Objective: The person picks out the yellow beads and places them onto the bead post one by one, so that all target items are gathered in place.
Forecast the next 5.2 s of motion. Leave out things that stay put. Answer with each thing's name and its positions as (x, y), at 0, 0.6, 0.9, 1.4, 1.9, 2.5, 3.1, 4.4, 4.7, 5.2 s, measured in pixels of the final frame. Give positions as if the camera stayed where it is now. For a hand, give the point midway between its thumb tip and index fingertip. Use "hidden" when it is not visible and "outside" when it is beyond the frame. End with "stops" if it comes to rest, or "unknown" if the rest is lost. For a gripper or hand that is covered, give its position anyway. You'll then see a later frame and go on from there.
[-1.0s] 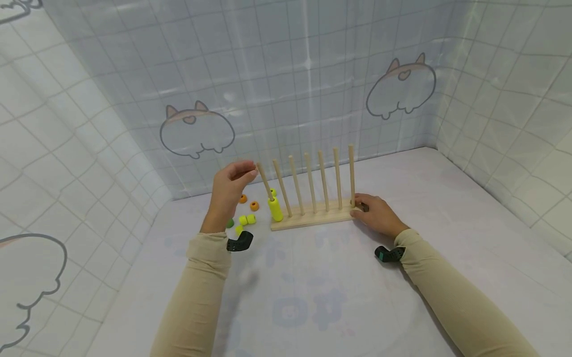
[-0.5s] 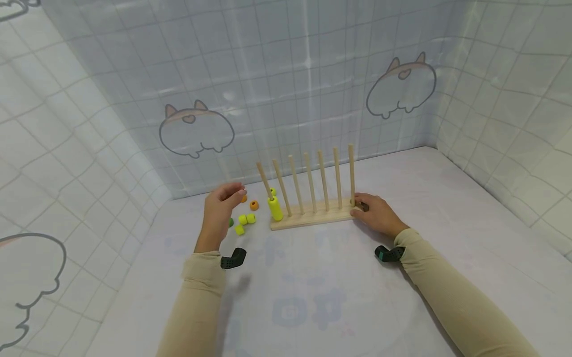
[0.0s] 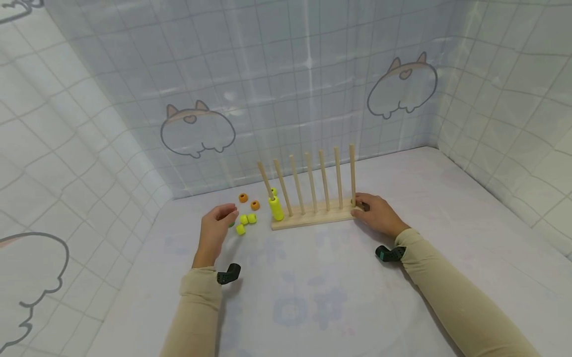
yellow bead: (240, 230) (240, 230) (240, 230) (241, 231) (240, 229) (240, 229) (235, 222) (240, 217) (243, 215) (247, 214)
left hand: (227, 209) (224, 221) (225, 223) (228, 228) (231, 229) (231, 230) (227, 224) (232, 216) (234, 214) (239, 214)

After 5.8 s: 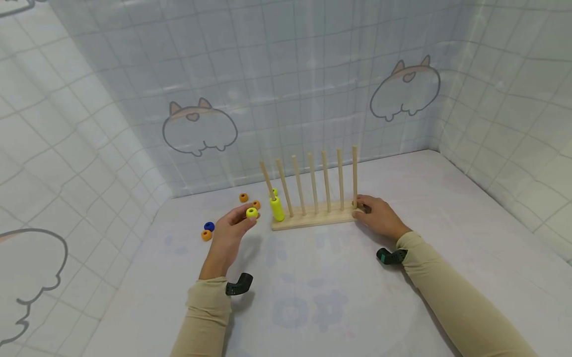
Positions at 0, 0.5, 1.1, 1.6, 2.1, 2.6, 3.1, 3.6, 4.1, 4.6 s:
yellow bead: (252, 213) (258, 210) (256, 195) (254, 184) (251, 174) (250, 169) (249, 163) (252, 159) (255, 158) (258, 158)
left hand: (245, 212) (250, 210) (249, 193) (247, 184) (244, 172) (243, 168) (243, 162) (244, 157) (247, 157) (250, 155)

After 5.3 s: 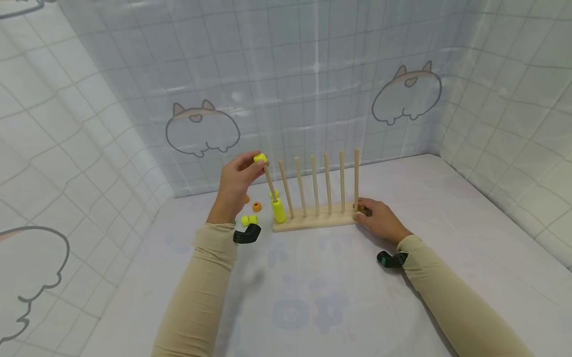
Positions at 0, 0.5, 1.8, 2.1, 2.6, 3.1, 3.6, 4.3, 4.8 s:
yellow bead: (260, 159) (261, 159) (262, 159) (263, 159) (262, 160) (263, 161) (275, 196) stops
left hand: (254, 157) (255, 158) (255, 158) (256, 158) (256, 159) (257, 160) (257, 161) (242, 176) (234, 197)

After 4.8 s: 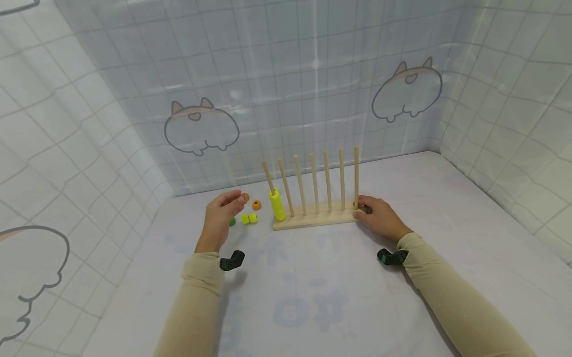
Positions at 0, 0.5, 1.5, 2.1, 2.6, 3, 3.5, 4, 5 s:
left hand: (233, 195) (230, 205) (234, 212) (237, 218) (238, 220) (237, 221) (239, 219) (240, 219) (243, 214)

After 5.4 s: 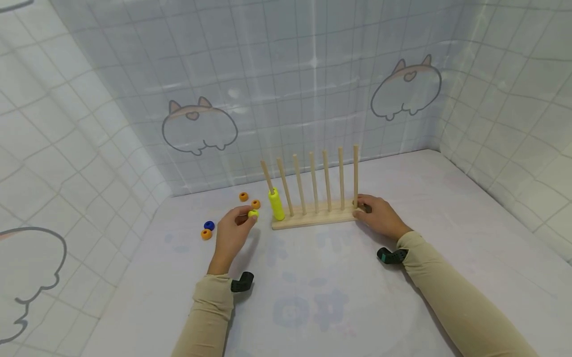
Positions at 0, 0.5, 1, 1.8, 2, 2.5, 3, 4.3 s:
yellow bead: (253, 213) (251, 210) (251, 207) (253, 204) (254, 205) (255, 203) (254, 191) (252, 159)
left hand: (245, 213) (242, 209) (243, 207) (245, 204) (246, 205) (248, 203) (245, 190) (244, 158)

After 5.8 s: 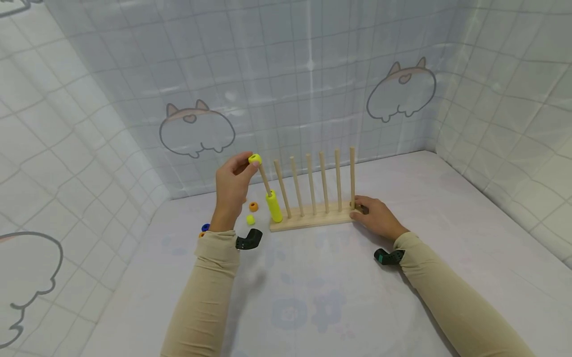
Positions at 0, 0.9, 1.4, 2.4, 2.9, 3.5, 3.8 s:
yellow bead: (256, 160) (258, 161) (269, 191) stops
left hand: (247, 157) (249, 159) (250, 160) (237, 187) (235, 199) (238, 208) (240, 212)

